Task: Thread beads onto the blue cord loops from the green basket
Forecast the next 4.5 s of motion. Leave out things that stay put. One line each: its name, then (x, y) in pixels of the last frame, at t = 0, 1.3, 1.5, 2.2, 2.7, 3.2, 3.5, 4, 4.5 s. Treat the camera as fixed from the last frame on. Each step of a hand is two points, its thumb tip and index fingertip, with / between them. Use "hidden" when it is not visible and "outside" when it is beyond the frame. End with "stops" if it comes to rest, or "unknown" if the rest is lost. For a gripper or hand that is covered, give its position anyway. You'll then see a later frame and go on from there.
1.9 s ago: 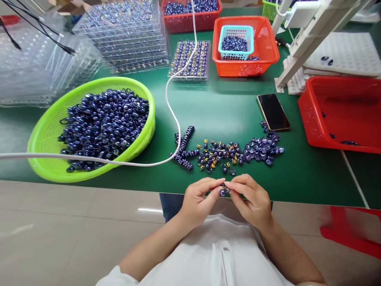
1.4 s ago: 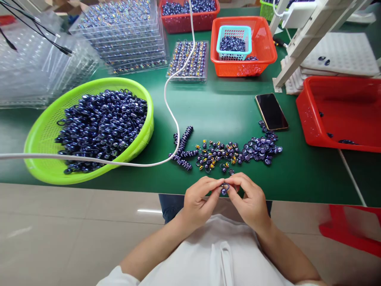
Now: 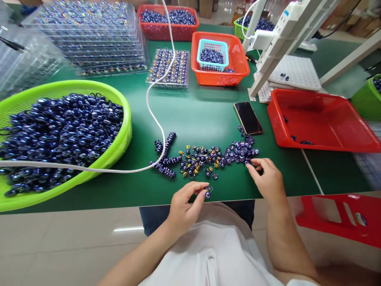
blue bead cap: (247, 163) (207, 186) (208, 186) hidden hidden hidden hidden hidden hidden
left hand: (204, 191)/(208, 187) (204, 191)/(207, 182) (203, 193)/(209, 183) (203, 200)/(211, 192) (202, 197)/(209, 188) (203, 195)/(209, 188) (205, 197)/(210, 189) (203, 197)/(209, 192) (202, 195)/(207, 190)
right hand: (249, 165)/(250, 162) (210, 193)/(208, 188) (211, 190)/(209, 186) (208, 195)/(206, 189) (210, 194)/(211, 190) (211, 193)/(211, 193) (210, 193)/(212, 189) (208, 196)/(203, 189) (207, 192)/(201, 186)

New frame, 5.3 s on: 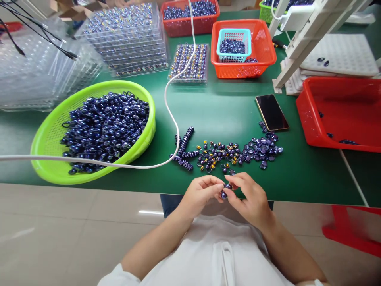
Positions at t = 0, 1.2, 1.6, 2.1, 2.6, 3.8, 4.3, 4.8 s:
blue loop with bead: (225, 191) (219, 195) (174, 176) hidden hidden hidden hidden hidden
blue loop with bead: hidden hidden hidden (230, 170) (222, 174) (223, 189) stops
left hand: (226, 186)/(224, 187) (227, 205)/(226, 189) (182, 180)/(180, 169) (154, 145)/(146, 131) (215, 182)/(217, 168) (220, 184)/(217, 179) (221, 188)/(218, 184) (194, 172)/(196, 165)
right hand: (229, 189)/(224, 179) (222, 199)/(217, 197) (223, 190)/(215, 174) (234, 174)/(230, 170) (229, 175)/(225, 174) (222, 191)/(219, 188) (226, 188)/(223, 186) (230, 189)/(229, 192)

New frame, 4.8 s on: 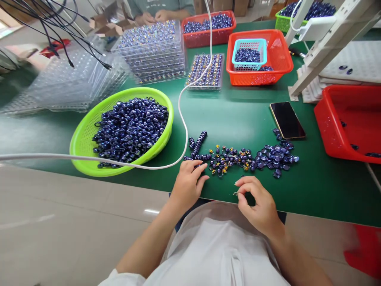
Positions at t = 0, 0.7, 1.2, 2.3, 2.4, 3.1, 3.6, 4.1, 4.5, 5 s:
blue loop with bead: (236, 193) (233, 195) (234, 195) (230, 199) (230, 200) (233, 191) stops
blue and gold bead: hidden (208, 169) (210, 170) (227, 183) (227, 184) (231, 190) (230, 188) (229, 186) (228, 187) (231, 188)
left hand: (206, 175)/(209, 168) (207, 171)/(210, 166) (208, 174)/(212, 168) (230, 187)/(230, 180) (230, 188)/(230, 181) (231, 193)/(238, 186) (231, 194)/(240, 187) (229, 189)/(231, 183) (229, 188)/(229, 187) (232, 189)/(233, 187)
right hand: (242, 195)/(241, 197) (240, 197)/(239, 200) (240, 197)/(239, 200) (236, 202)/(231, 203) (236, 201)/(233, 203) (238, 190)/(238, 195) (236, 191)/(239, 195) (233, 189)/(235, 192) (233, 192)/(233, 191) (238, 195)/(235, 193)

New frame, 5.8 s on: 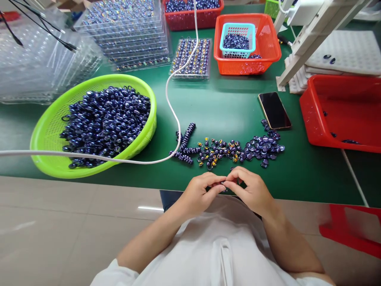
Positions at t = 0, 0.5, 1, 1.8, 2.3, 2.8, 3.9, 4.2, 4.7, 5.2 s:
blue bead cap: hidden hidden hidden hidden hidden hidden (263, 163) (255, 167) (232, 174) (226, 178)
left hand: (225, 187)/(230, 181) (218, 178)/(220, 176) (221, 180)/(222, 174) (224, 185)/(223, 180) (220, 186)/(224, 182) (222, 185)/(226, 182) (223, 179)/(224, 177) (223, 178)/(225, 176) (225, 181)/(226, 178) (220, 177)/(220, 173)
right hand: (227, 181)/(229, 186) (226, 190)/(225, 183) (229, 192)/(224, 189) (231, 187)/(226, 185) (230, 186)/(226, 185) (230, 185)/(227, 185) (266, 166)/(263, 164) (259, 171)/(257, 171) (234, 178)/(231, 172) (229, 182)/(225, 177)

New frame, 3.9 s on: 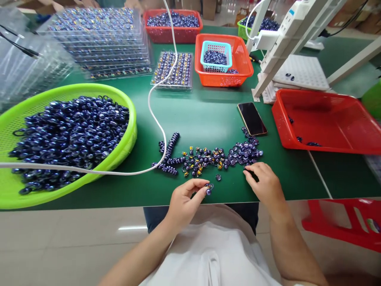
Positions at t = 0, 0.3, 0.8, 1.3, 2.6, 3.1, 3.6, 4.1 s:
blue loop with bead: (210, 190) (207, 189) (208, 193) (203, 190) (209, 193) (210, 199) (209, 194) (208, 195)
blue bead cap: (245, 168) (238, 173) (216, 182) (210, 187) (207, 188) hidden hidden hidden
left hand: (207, 188)/(209, 186) (207, 188)/(209, 185) (208, 191)/(210, 187) (204, 187)/(204, 183) (204, 195)/(210, 186) (205, 198)/(210, 194) (203, 195)/(211, 190) (207, 190)/(207, 190)
right hand: (248, 171)/(245, 169) (242, 176)/(240, 177) (218, 185)/(215, 181) (214, 191)/(209, 186) (211, 191)/(208, 185) (209, 195)/(205, 189) (210, 191)/(205, 187) (214, 193)/(209, 186)

